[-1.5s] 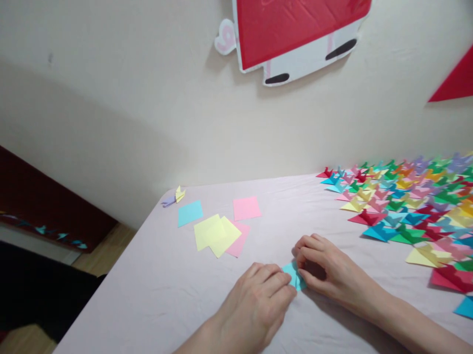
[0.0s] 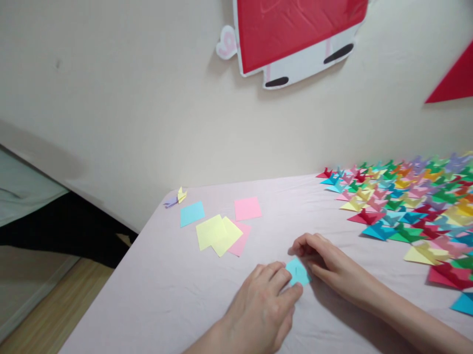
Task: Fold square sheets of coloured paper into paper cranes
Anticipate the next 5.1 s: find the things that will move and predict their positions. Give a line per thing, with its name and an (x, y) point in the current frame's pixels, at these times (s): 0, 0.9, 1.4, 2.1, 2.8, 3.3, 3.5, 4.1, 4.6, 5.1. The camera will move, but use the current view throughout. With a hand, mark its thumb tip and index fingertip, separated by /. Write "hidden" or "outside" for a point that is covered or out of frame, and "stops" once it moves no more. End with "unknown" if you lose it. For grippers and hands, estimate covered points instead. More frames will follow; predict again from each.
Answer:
left hand: (292, 309)/(305, 296) (290, 288)/(300, 278) (296, 295)/(301, 286) (289, 275)/(292, 283) (286, 270)/(290, 273) (285, 272)/(290, 274) (287, 273)/(293, 272) (285, 275)/(293, 272) (287, 279)/(294, 272) (281, 280)/(293, 269)
right hand: (310, 261)/(297, 256) (319, 296)/(298, 297) (312, 276)/(304, 285) (308, 277)/(310, 290) (309, 274)/(311, 283) (323, 278)/(311, 274) (310, 277)/(306, 277) (308, 276)/(299, 275) (318, 280)/(299, 274) (322, 278)/(302, 272)

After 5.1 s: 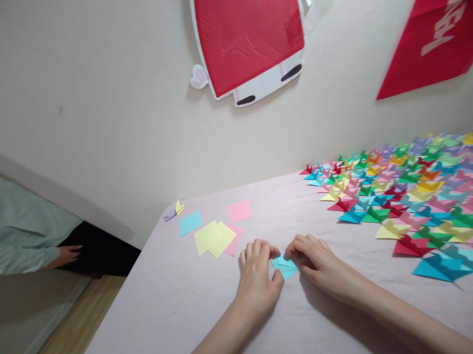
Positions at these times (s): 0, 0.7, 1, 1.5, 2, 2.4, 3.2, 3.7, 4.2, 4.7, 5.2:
partly folded light blue paper: (285, 266) (285, 260) (294, 268) (294, 268) (294, 269) (293, 268) (294, 267) (298, 266) (300, 284) stops
left hand: (270, 271)/(279, 259) (275, 267)/(285, 256) (284, 288)/(296, 276) (293, 294)/(300, 285) (294, 295)/(301, 284) (298, 297)/(306, 282) (299, 295)/(305, 283) (294, 296)/(303, 285) (294, 293)/(299, 284) (300, 299)/(296, 294) (302, 301)/(298, 292)
right hand: (306, 264)/(288, 261) (296, 257)/(294, 267) (304, 265)/(301, 275) (300, 270)/(304, 277) (296, 261)/(301, 270) (297, 260)/(302, 270) (307, 269)/(295, 263) (306, 251)/(296, 253) (311, 273)/(306, 283) (305, 272)/(299, 282) (314, 281)/(302, 283)

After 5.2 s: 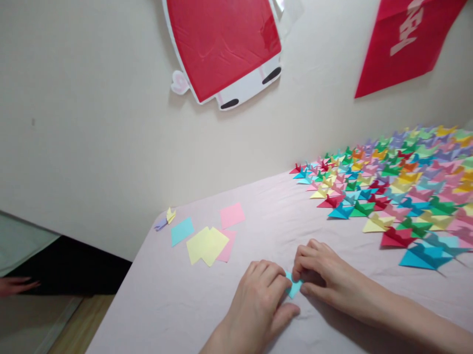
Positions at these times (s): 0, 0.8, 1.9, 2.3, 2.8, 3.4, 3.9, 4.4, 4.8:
partly folded light blue paper: (293, 285) (288, 278) (289, 277) (286, 281) (289, 281) (284, 280) (284, 279) (287, 284) (280, 277)
left hand: (296, 304)/(292, 296) (288, 286)/(289, 289) (280, 279)/(282, 283) (282, 282)/(289, 278) (281, 282)/(288, 277) (279, 286)/(287, 278) (280, 288)/(285, 276) (277, 292)/(286, 277) (280, 283)/(282, 275)
right hand: (308, 282)/(296, 285) (300, 279)/(300, 288) (296, 274)/(300, 283) (297, 279)/(294, 282) (314, 280)/(294, 281) (293, 278)/(291, 279) (293, 278)/(289, 277) (307, 279)/(292, 279) (292, 274)/(288, 277)

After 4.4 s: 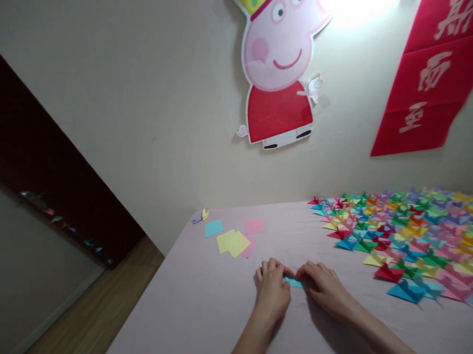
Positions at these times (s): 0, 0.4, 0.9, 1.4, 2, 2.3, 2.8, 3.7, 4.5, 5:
partly folded light blue paper: (293, 283) (288, 276) (281, 239) (283, 240) (283, 239) (286, 240) (288, 241) (282, 254) (289, 254) (288, 255)
left hand: (284, 285)/(292, 277) (287, 279)/(290, 275) (281, 236)/(281, 240) (281, 235)/(280, 240) (283, 239)/(282, 241) (283, 242)/(283, 241) (283, 242)/(284, 243) (275, 257)/(285, 253) (284, 250)/(286, 251) (285, 250)/(285, 251)
right hand: (309, 284)/(297, 281) (298, 277)/(294, 279) (283, 236)/(287, 247) (285, 237)/(288, 247) (285, 237)/(287, 246) (288, 234)/(290, 242) (287, 237)/(289, 242) (292, 254)/(286, 259) (294, 247)/(292, 253) (290, 248)/(291, 253)

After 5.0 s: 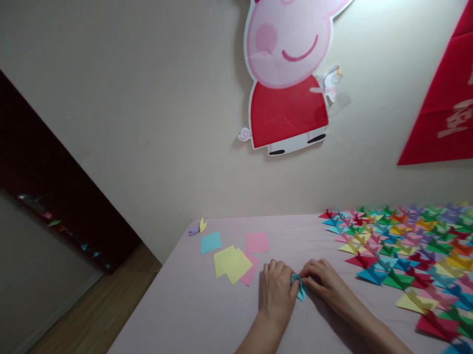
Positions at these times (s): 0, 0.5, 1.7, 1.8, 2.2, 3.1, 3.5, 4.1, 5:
partly folded light blue paper: (299, 286) (295, 288) (294, 287) (293, 284) (291, 271) (293, 276) (292, 274) (292, 278) (296, 279)
left hand: (295, 279)/(295, 280) (289, 275)/(292, 279) (290, 269)/(293, 274) (290, 269)/(293, 272) (297, 279)/(297, 268) (295, 269)/(295, 272) (295, 266)/(291, 272) (291, 269)/(292, 271) (287, 303)/(288, 280)
right hand: (302, 277)/(302, 284) (304, 281)/(299, 281) (294, 272)/(299, 280) (293, 270)/(299, 278) (293, 269)/(289, 269) (295, 265)/(293, 264) (294, 261)/(299, 274) (294, 263)/(298, 272) (308, 267)/(299, 266)

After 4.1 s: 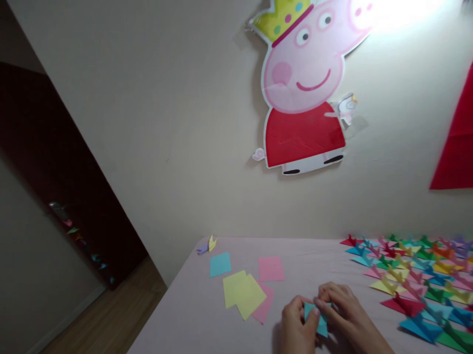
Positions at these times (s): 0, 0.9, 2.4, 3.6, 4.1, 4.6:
partly folded light blue paper: (316, 319) (320, 320) (325, 335) (329, 343) (325, 343) (326, 340)
left hand: (314, 306)/(314, 309) (311, 353)/(310, 320) outside/(330, 348) (318, 331)/(326, 338) (315, 326)/(324, 331) (315, 321)/(322, 329)
right hand: (317, 299)/(322, 311) (333, 305)/(322, 302) (337, 353)/(329, 353) (330, 328)/(338, 340) (325, 331)/(326, 331) (331, 329)/(330, 336)

